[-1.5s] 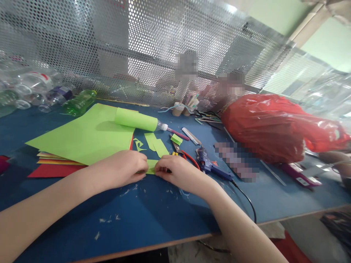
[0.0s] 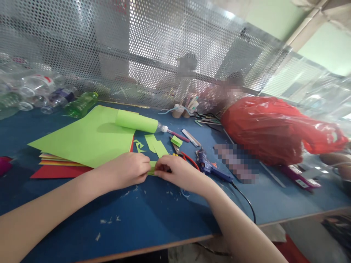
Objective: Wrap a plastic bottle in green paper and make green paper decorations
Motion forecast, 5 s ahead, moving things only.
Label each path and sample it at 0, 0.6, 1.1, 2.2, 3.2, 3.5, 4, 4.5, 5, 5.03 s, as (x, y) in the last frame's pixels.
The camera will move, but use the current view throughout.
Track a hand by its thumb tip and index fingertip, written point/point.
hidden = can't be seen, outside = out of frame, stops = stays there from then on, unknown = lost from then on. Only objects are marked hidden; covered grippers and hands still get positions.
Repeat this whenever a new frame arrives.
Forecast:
narrow folded green paper strip: (152, 172) (159, 163) (155, 149) (154, 148) (154, 150) (151, 149) (149, 153) (150, 155) (154, 161) (154, 161)
blue hot glue gun: (206, 165) (206, 165) (206, 165) (206, 165) (206, 165) (206, 165) (206, 164) (214, 162) (195, 174) (194, 174)
left hand: (146, 171)/(145, 175) (149, 170)/(155, 166) (155, 148)/(152, 140) (156, 146)/(159, 149) (154, 145)/(155, 147) (153, 143)/(152, 145) (152, 148)/(151, 147) (152, 151)/(151, 150) (157, 160)/(159, 157) (157, 160)/(159, 157)
right hand: (156, 171)/(156, 171) (159, 166)/(159, 168) (158, 158)/(160, 157) (155, 155)/(159, 158) (154, 159)/(155, 156) (169, 144)/(166, 145) (215, 165)/(208, 160) (216, 172)/(213, 162) (183, 176)/(181, 169) (182, 176)/(180, 166)

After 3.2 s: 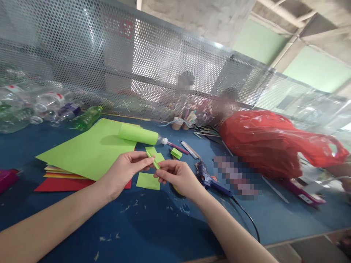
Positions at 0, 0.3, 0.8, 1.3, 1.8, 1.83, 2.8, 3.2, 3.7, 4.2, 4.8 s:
narrow folded green paper strip: (155, 164) (152, 163) (150, 167) (151, 168) (154, 174) stops
blue hot glue gun: (205, 177) (205, 177) (205, 177) (212, 175) (193, 188) (192, 188) (190, 186) (187, 187) (186, 184) (186, 183) (187, 188)
left hand: (155, 159)/(156, 160) (154, 157)/(153, 159) (153, 162)/(152, 161) (153, 164)/(152, 163) (157, 173)/(159, 171) (157, 173)/(159, 171) (158, 175)/(158, 174) (157, 173)/(156, 177) (157, 174)/(158, 175) stops
right hand: (155, 173)/(156, 169) (169, 158)/(166, 158) (214, 178)/(207, 174) (215, 186)/(212, 176) (182, 190)/(180, 183) (181, 190)/(180, 180) (178, 189)/(179, 180) (179, 189)/(178, 182) (177, 185)/(176, 183) (177, 185)/(176, 180) (178, 189)/(176, 183)

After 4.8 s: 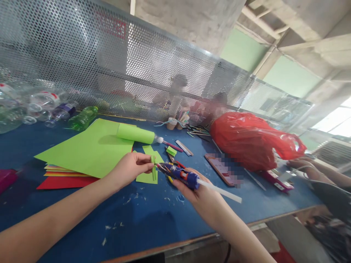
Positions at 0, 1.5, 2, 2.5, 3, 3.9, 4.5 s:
narrow folded green paper strip: (154, 168) (155, 170) (155, 170) (155, 170) (153, 165) (150, 161) (150, 161)
blue hot glue gun: (183, 176) (183, 172) (185, 173) (186, 172) (185, 178) (201, 171) (198, 173)
left hand: (156, 166)/(158, 167) (155, 167)/(153, 161) (156, 167)/(153, 160) (157, 167)/(153, 160) (155, 161)/(150, 156) (152, 156)/(146, 151) (151, 156)/(147, 152)
right hand: (175, 179)/(173, 175) (175, 175)/(174, 173) (177, 176)/(175, 175) (177, 175)/(175, 173) (177, 181)/(175, 178) (194, 176)/(195, 177) (209, 181)/(200, 173)

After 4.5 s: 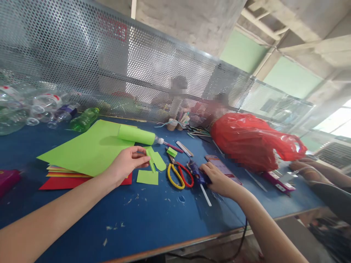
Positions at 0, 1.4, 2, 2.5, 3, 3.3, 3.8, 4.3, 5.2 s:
narrow folded green paper strip: (151, 162) (159, 162) (166, 172) (171, 178) (170, 177) (169, 174) (165, 172) (166, 174) (173, 159)
left hand: (151, 157)/(147, 153) (160, 161)/(156, 155) (164, 173)/(158, 170) (167, 179)/(167, 175) (165, 178)/(166, 179) (163, 174)/(162, 175) (158, 171)/(159, 173) (160, 176)/(166, 176) (150, 180)/(151, 167)
right hand: (210, 182)/(200, 174) (166, 172)/(165, 173) (174, 177)/(172, 174) (175, 180)/(173, 180) (175, 179)/(170, 179) (177, 177)/(174, 177) (175, 176)/(171, 175) (169, 176)/(165, 176) (179, 161)/(177, 160)

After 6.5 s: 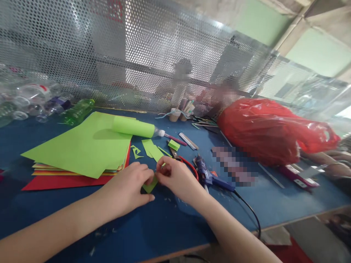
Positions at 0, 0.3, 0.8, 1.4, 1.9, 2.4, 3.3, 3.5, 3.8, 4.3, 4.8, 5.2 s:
small green paper rectangle: (150, 183) (149, 177) (150, 177) (147, 175) stops
left hand: (151, 195)/(147, 188) (141, 185)/(146, 173) (145, 181)/(144, 179) (143, 182)/(139, 181) (139, 178)/(143, 177) (140, 180)/(140, 182) (144, 177)/(140, 183) (144, 176)/(140, 182) (145, 175)/(143, 183) (142, 175)/(140, 182) (140, 175)/(139, 183) (142, 177)/(141, 182)
right hand: (159, 175)/(155, 173) (161, 169)/(152, 169) (161, 169)/(153, 169) (155, 182)/(153, 183) (155, 180)/(152, 178) (156, 179)/(151, 180) (151, 178)/(151, 180) (152, 177)/(151, 181) (152, 176)/(151, 179) (156, 179)/(153, 182) (158, 177)/(150, 180) (154, 179)/(151, 181)

